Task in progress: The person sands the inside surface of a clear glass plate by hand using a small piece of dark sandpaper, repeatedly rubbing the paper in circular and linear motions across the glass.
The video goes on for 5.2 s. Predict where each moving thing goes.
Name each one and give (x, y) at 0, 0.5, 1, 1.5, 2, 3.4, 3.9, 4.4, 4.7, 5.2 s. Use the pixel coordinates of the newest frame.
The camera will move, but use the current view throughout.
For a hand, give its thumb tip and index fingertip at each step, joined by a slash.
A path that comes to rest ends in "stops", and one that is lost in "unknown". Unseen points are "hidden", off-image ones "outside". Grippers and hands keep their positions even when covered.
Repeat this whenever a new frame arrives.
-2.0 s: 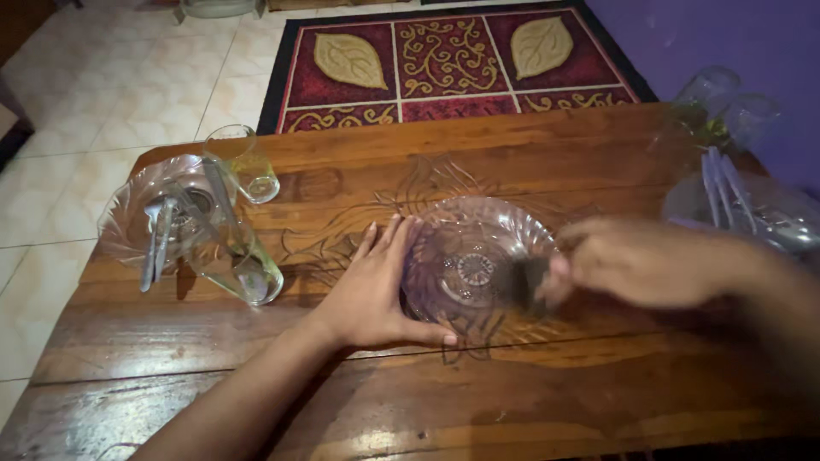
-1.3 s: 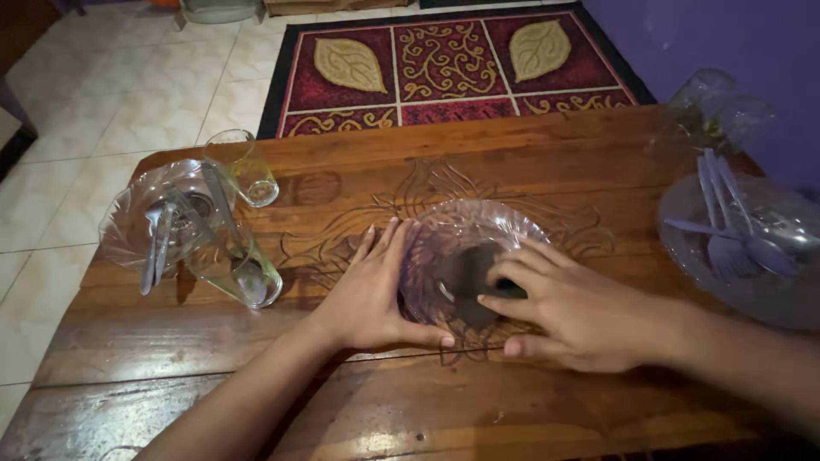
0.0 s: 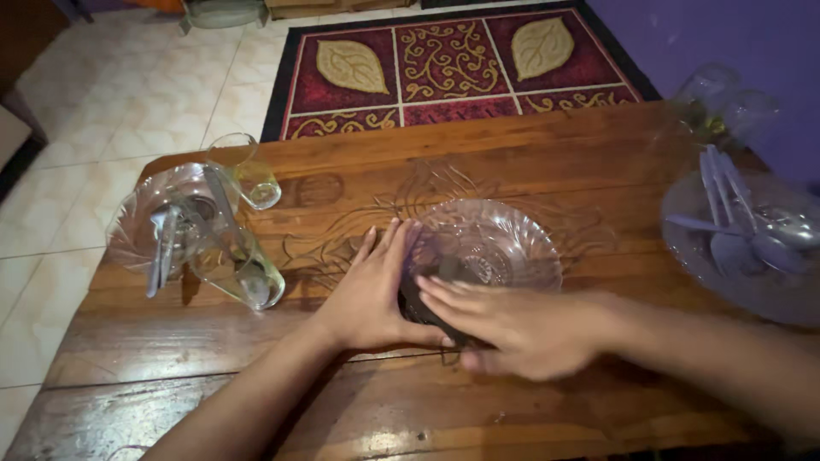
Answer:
dark sandpaper piece: (438, 302) (523, 271) (463, 228) (441, 288) (502, 305) (447, 289) (487, 315) (506, 284) (437, 235) (429, 274)
right hand: (469, 366)/(433, 289) (528, 346)/(513, 262) (467, 296)/(449, 222) (462, 354)/(430, 274) (535, 383)/(507, 288) (454, 369)/(436, 289) (473, 404)/(470, 304) (508, 400)/(517, 303) (439, 318)/(436, 244) (441, 338)/(419, 277)

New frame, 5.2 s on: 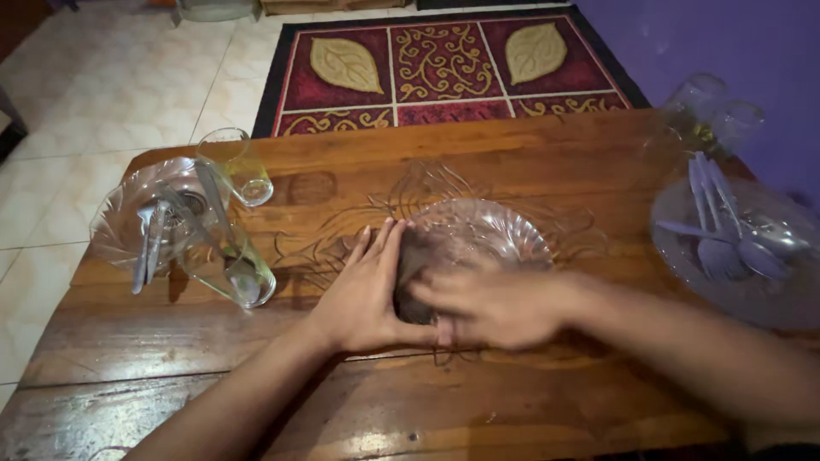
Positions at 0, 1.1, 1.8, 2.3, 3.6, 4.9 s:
dark sandpaper piece: (423, 275) (431, 279) (455, 223) (434, 256) (495, 250) (467, 267)
right hand: (435, 339)/(413, 278) (457, 356)/(423, 289) (442, 309)/(426, 228) (448, 336)/(424, 271) (481, 346)/(493, 257) (481, 358)/(469, 280)

